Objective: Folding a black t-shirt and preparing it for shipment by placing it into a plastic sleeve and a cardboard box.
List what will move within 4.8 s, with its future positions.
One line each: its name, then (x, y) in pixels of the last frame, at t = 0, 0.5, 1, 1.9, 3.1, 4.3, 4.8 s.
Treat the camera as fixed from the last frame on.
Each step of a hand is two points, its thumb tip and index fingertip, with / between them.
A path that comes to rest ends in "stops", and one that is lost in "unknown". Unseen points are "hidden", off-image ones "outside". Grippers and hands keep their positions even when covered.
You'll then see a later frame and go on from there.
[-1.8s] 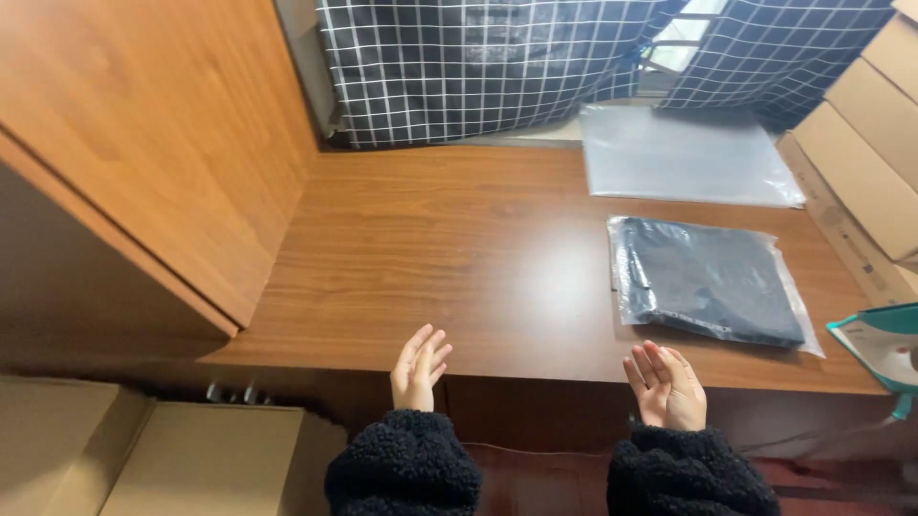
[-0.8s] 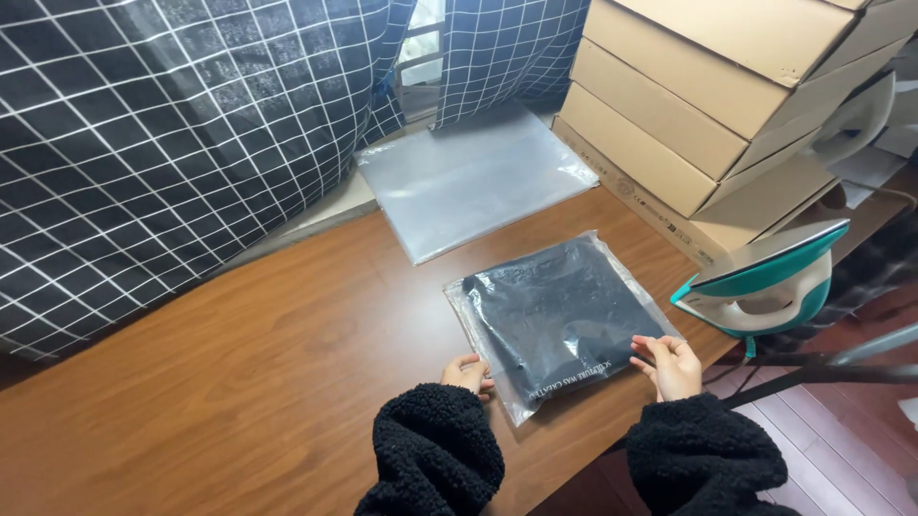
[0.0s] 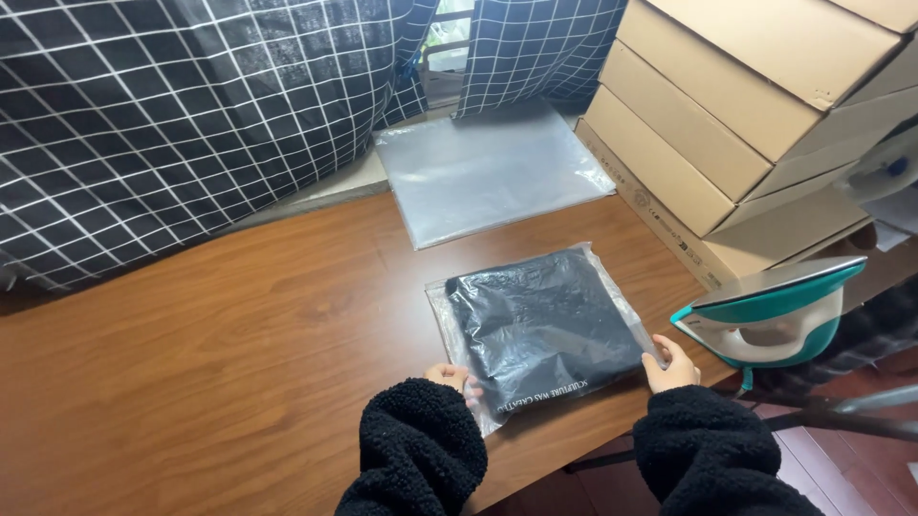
clear plastic sleeve with white lettering: (542, 334) (456, 361) (334, 379) (294, 322) (287, 328) (327, 310) (275, 325)
folded black t-shirt: (544, 331) (459, 356) (339, 376) (299, 321) (290, 326) (329, 307) (277, 327)
left hand: (463, 371)/(462, 372) (375, 414)/(373, 414) (247, 449)/(255, 452) (211, 371)/(217, 375) (181, 410)/(208, 413) (228, 330)/(225, 326) (154, 450)/(145, 437)
right hand: (646, 356)/(656, 338) (560, 363)/(564, 343) (449, 367)/(450, 349) (398, 327)/(405, 314) (405, 342)/(413, 353) (400, 356)/(405, 361) (277, 418)/(276, 423)

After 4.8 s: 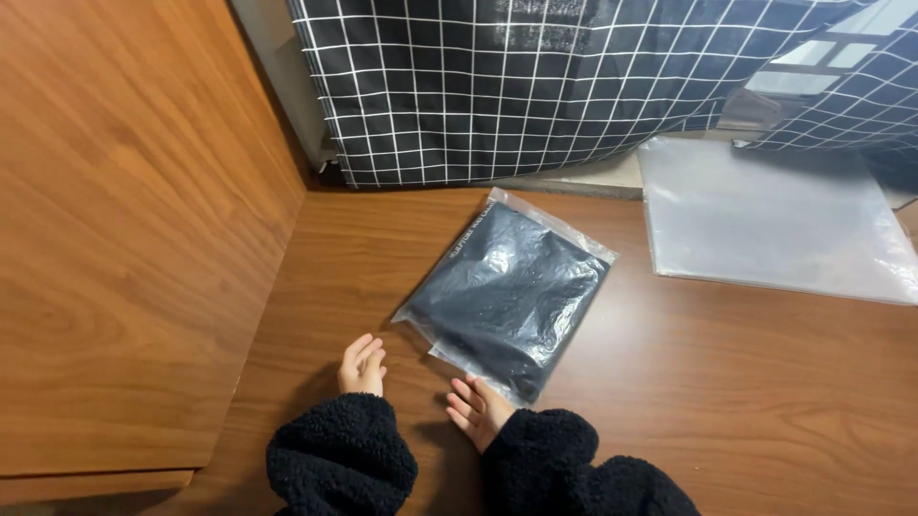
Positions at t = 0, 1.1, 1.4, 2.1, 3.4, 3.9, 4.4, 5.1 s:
clear plastic sleeve with white lettering: (509, 295) (479, 301) (455, 301) (508, 272) (533, 260) (542, 244) (533, 306) (534, 313)
folded black t-shirt: (509, 297) (475, 302) (452, 300) (506, 271) (533, 260) (540, 238) (531, 252) (528, 256)
left hand: (379, 353)/(372, 337) (405, 367)/(408, 366) (359, 338)/(357, 336) (414, 293)/(414, 293) (443, 313)/(444, 297) (440, 270)/(433, 270) (448, 303)/(445, 315) (435, 397)/(429, 406)
right hand: (479, 378)/(467, 377) (616, 350)/(611, 349) (570, 339)/(579, 336) (605, 318)/(609, 330) (619, 329)/(619, 309) (638, 277)/(643, 300) (637, 308)/(640, 331) (643, 415)/(657, 434)

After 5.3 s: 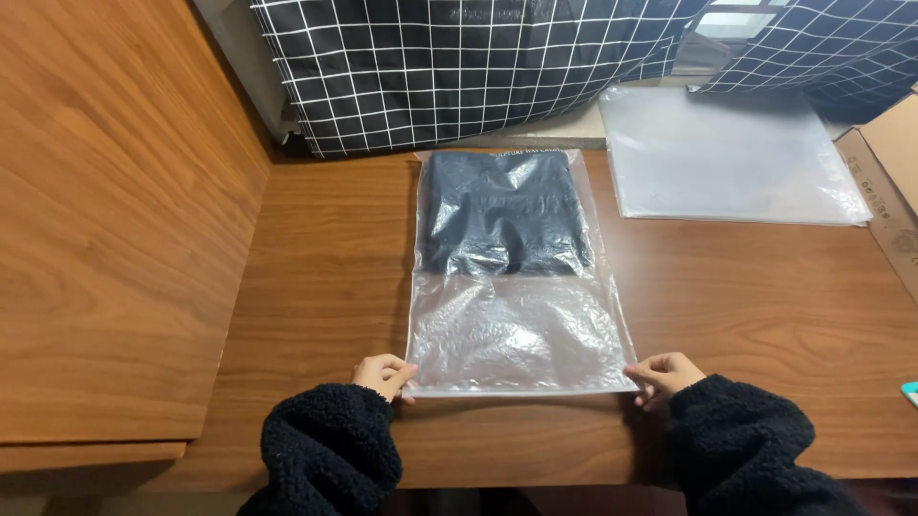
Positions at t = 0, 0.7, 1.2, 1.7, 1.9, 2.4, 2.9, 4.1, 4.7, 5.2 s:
clear plastic sleeve with white lettering: (512, 268) (516, 273) (517, 276) (516, 274) (516, 276) (524, 280) (548, 284) (541, 280) (540, 278) (547, 305)
folded black t-shirt: (503, 214) (507, 221) (507, 223) (507, 223) (507, 223) (507, 223) (516, 229) (504, 228) (504, 228) (492, 262)
left hand: (418, 368)/(413, 375) (423, 382)/(419, 378) (419, 380)/(418, 378) (459, 388)/(424, 351) (471, 387)/(466, 360) (485, 363)/(479, 366) (538, 375)/(532, 376) (477, 325)/(470, 329) (502, 339)/(499, 348) (539, 369)/(535, 385)
right hand: (623, 369)/(635, 385) (633, 380)/(628, 380) (586, 382)/(585, 382) (582, 372)/(582, 378) (585, 369)/(584, 375) (579, 374)/(560, 383) (668, 372)/(687, 349) (560, 269)/(555, 276) (535, 238)/(560, 259) (541, 265)/(575, 287)

